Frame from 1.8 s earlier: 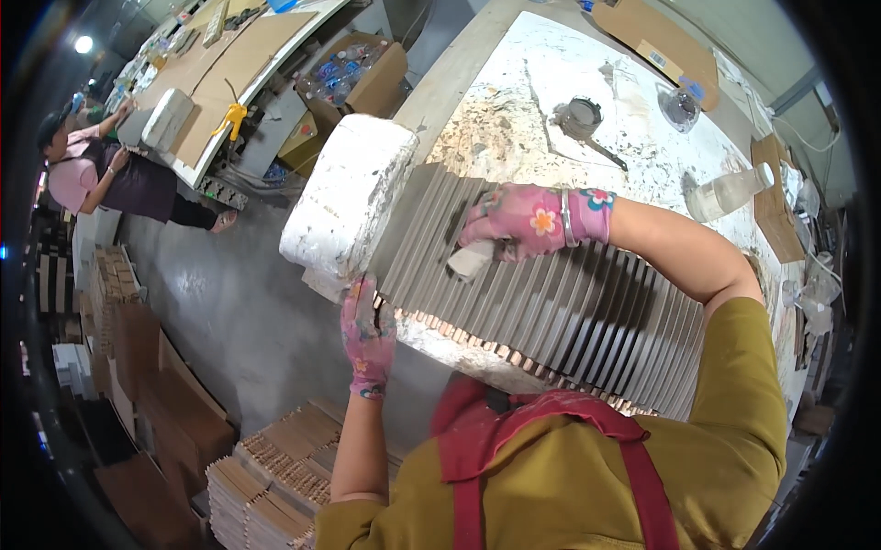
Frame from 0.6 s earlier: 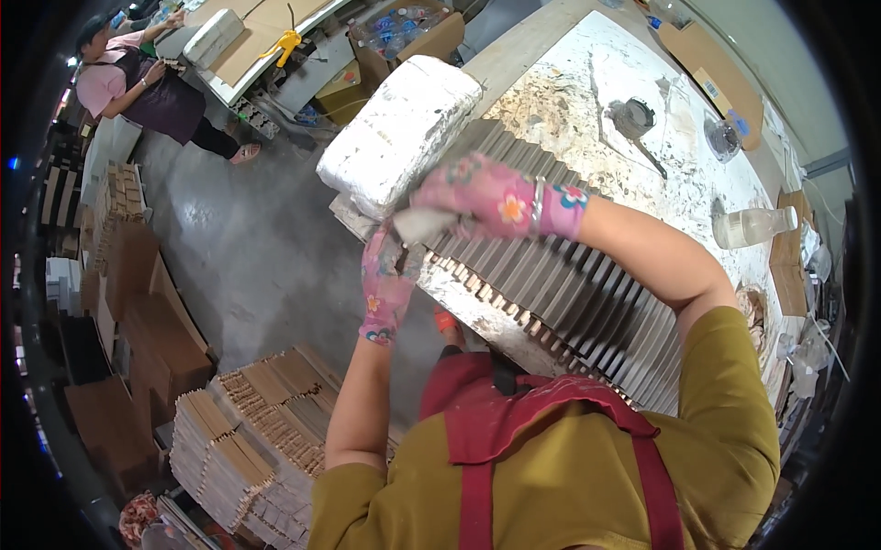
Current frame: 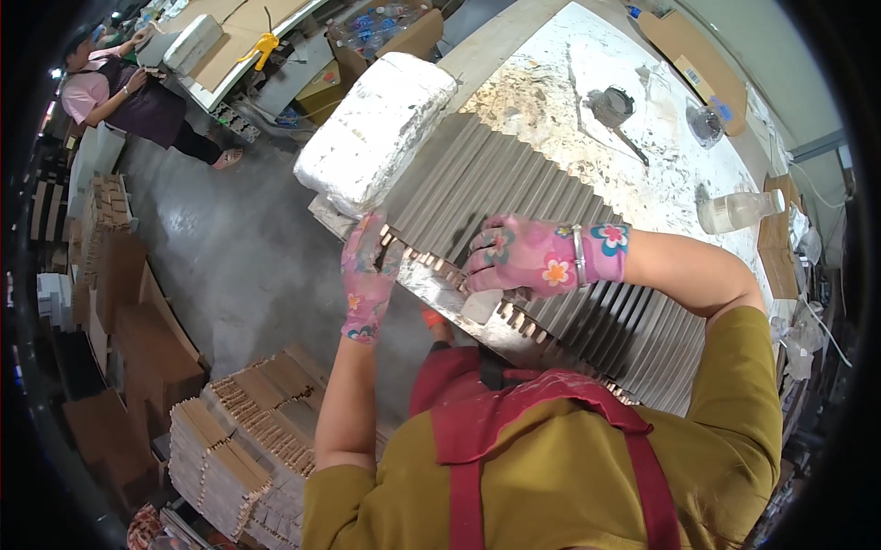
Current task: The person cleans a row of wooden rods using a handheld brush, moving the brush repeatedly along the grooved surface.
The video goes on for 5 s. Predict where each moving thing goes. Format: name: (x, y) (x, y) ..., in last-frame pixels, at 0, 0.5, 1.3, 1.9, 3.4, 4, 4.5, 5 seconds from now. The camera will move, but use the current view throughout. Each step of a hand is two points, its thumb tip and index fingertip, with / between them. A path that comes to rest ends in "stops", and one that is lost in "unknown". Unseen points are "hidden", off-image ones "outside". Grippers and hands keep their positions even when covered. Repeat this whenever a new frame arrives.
small grey-white handheld brush block: (482, 304) (471, 252) (518, 223) (542, 175) (493, 254) (531, 240) (566, 168) (560, 207)
left hand: (397, 246)/(384, 214) (384, 256)/(362, 224) (376, 260)/(357, 228) (386, 286)/(374, 260) (446, 299)/(437, 275) (468, 314)/(468, 299) (478, 325)/(481, 313) (495, 324)/(494, 318)
right hand: (519, 278)/(465, 271) (500, 239)/(476, 223) (543, 216)/(521, 194) (563, 191)/(547, 165) (527, 265)/(494, 241) (555, 244)/(539, 221) (576, 198)/(565, 169) (579, 222)/(568, 197)

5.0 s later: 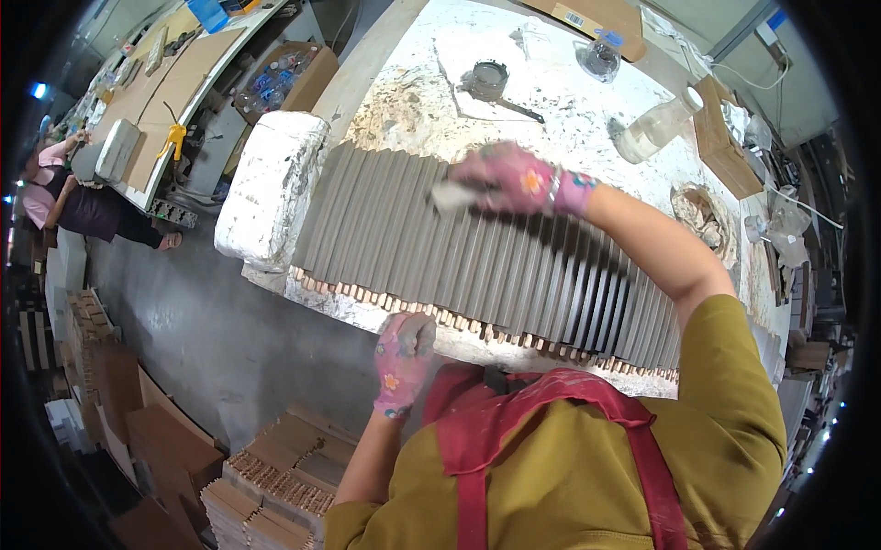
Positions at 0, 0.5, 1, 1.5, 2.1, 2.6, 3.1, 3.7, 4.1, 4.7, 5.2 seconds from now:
small grey-white handheld brush block: (453, 197) (491, 265) (421, 217) (459, 320) (477, 188) (488, 181) (487, 249) (522, 176) (525, 190) (513, 335) (533, 200)
left hand: (431, 326)/(428, 322) (427, 329)/(420, 324) (428, 321)/(423, 318) (425, 324)/(420, 316) (430, 331)/(422, 322) (443, 338)/(441, 326) (458, 346)/(457, 335) (465, 354)/(464, 341) (474, 349)/(471, 338) (467, 358)/(468, 338) (466, 349)/(467, 337)
right hand: (478, 203)/(457, 184) (504, 246)/(477, 232) (452, 243)/(426, 223) (486, 309)/(449, 305) (497, 212)/(482, 190) (506, 200)/(489, 182) (515, 254)/(491, 235) (530, 205)/(520, 182) (546, 202)/(532, 177) (541, 320)/(507, 309) (551, 219)/(541, 192)

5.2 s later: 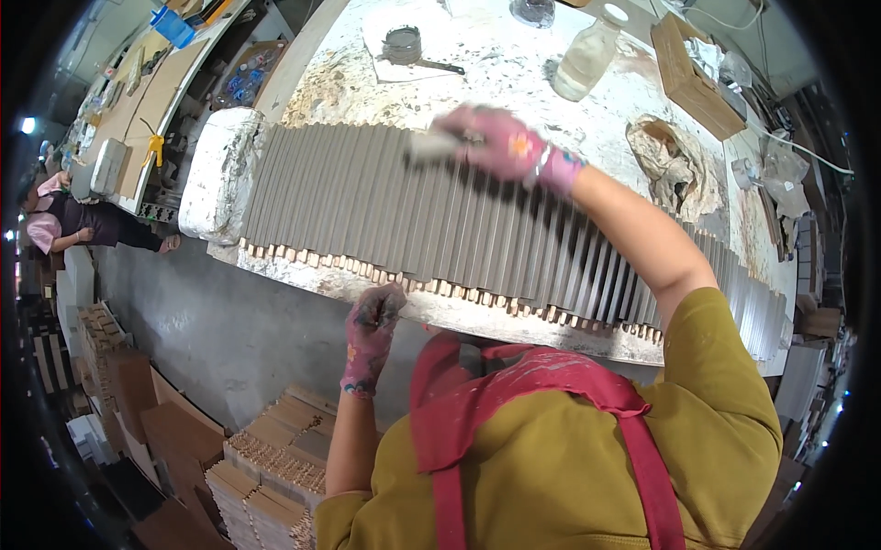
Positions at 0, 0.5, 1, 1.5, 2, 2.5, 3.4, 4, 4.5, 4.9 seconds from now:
small grey-white handheld brush block: (432, 147) (410, 258) (449, 289) (449, 165) (463, 143) (450, 295) (486, 147) (466, 294) (461, 238) (511, 139)
left hand: (395, 306)/(396, 294) (401, 314)/(400, 291) (401, 307)/(399, 289) (426, 299)/(427, 288) (424, 308)/(426, 291) (425, 303)/(426, 288) (443, 309)/(447, 300) (435, 310)/(435, 296) (449, 307)/(443, 292) (461, 319)/(451, 294)
right hand: (455, 163)/(440, 139) (445, 257)/(413, 242) (477, 266)/(441, 254) (470, 173)/(454, 148) (483, 171)/(466, 148) (475, 277)/(446, 261) (501, 175)/(491, 152) (490, 271)/(465, 258) (488, 255)/(466, 234) (522, 165)/(509, 137)

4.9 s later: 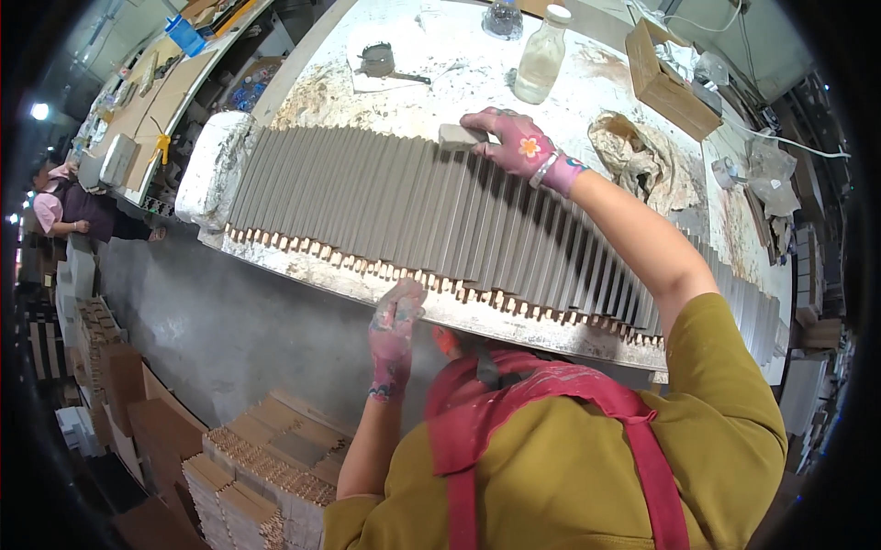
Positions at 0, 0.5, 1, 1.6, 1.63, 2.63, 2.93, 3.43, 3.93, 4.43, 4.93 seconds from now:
small grey-white handheld brush block: (460, 136) (444, 183) (452, 280) (466, 176) (461, 206) (478, 176) (472, 301) (500, 162) (495, 235) (512, 195) (506, 174)
left hand: (413, 305)/(407, 283) (413, 302)/(416, 288) (420, 314)/(418, 297) (441, 310)/(438, 290) (440, 311)/(436, 291) (447, 308)/(448, 296) (442, 305)/(444, 294) (450, 307)/(457, 305) (461, 312)/(463, 303) (460, 306)/(459, 300) (462, 298)/(463, 296)
right hand: (470, 159)/(459, 134) (469, 196)/(450, 175) (471, 260)/(453, 250) (490, 181)/(480, 173) (487, 210)/(476, 203) (495, 196)/(483, 179) (495, 279)/(473, 268) (512, 178)/(497, 156) (511, 230)/(501, 220) (534, 199)/(517, 178) (522, 204)/(513, 185)

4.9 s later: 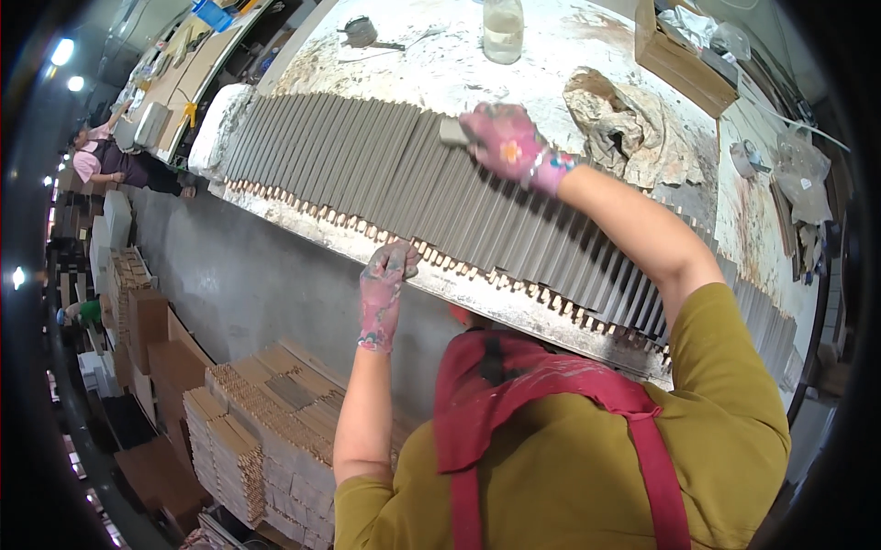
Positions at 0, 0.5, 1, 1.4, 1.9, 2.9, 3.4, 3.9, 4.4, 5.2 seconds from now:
small grey-white handheld brush block: (454, 131) (423, 264) (456, 155) (458, 118) (423, 267) (480, 120) (438, 259) (476, 180) (467, 160) (450, 278)
left hand: (402, 248)/(408, 248) (410, 256)/(415, 246) (406, 260)/(414, 250) (407, 258)/(417, 250) (412, 270)/(412, 249) (423, 275)/(429, 260) (426, 284)/(433, 271) (437, 273)/(441, 266) (436, 269)/(439, 262) (433, 278)/(432, 259)
right hand: (470, 161)/(462, 141) (457, 253)/(429, 227) (478, 153)/(467, 134) (482, 133)/(475, 118) (449, 266)/(430, 236) (490, 146)/(487, 133) (461, 243)/(440, 224) (501, 182)/(481, 157) (485, 182)/(464, 159) (484, 263)/(450, 252)

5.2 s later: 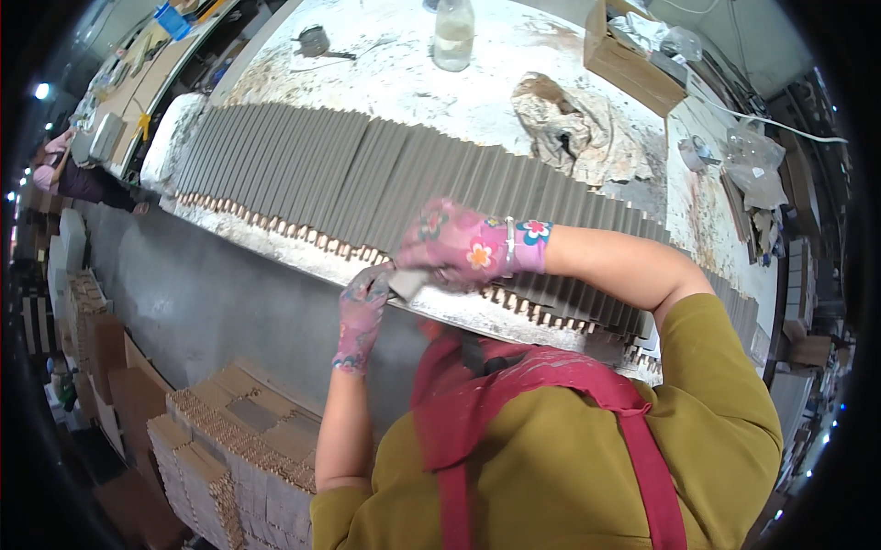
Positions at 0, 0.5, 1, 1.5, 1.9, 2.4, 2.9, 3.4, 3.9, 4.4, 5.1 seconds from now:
small grey-white handheld brush block: (407, 282) (459, 203) (436, 189) (436, 293) (461, 242) (444, 225) (490, 177) (468, 288) (516, 137) (503, 167) (529, 146)
left hand: (389, 283)/(387, 264) (400, 281)/(401, 271) (401, 283)/(405, 269) (394, 286)/(406, 279) (427, 287)/(435, 283) (430, 289)/(436, 281) (434, 289)/(444, 284) (437, 287)/(442, 284) (447, 288)/(455, 289) (445, 288)/(453, 284) (452, 296)/(460, 294)
right hand: (441, 266)/(407, 255) (481, 197)/(460, 175) (456, 218)/(434, 190) (461, 266)/(435, 251) (486, 234)/(469, 214) (470, 243)/(447, 217) (510, 197)/(500, 174) (487, 268)/(466, 249) (519, 169)/(513, 145) (516, 189)/(505, 169) (533, 183)/(525, 159)

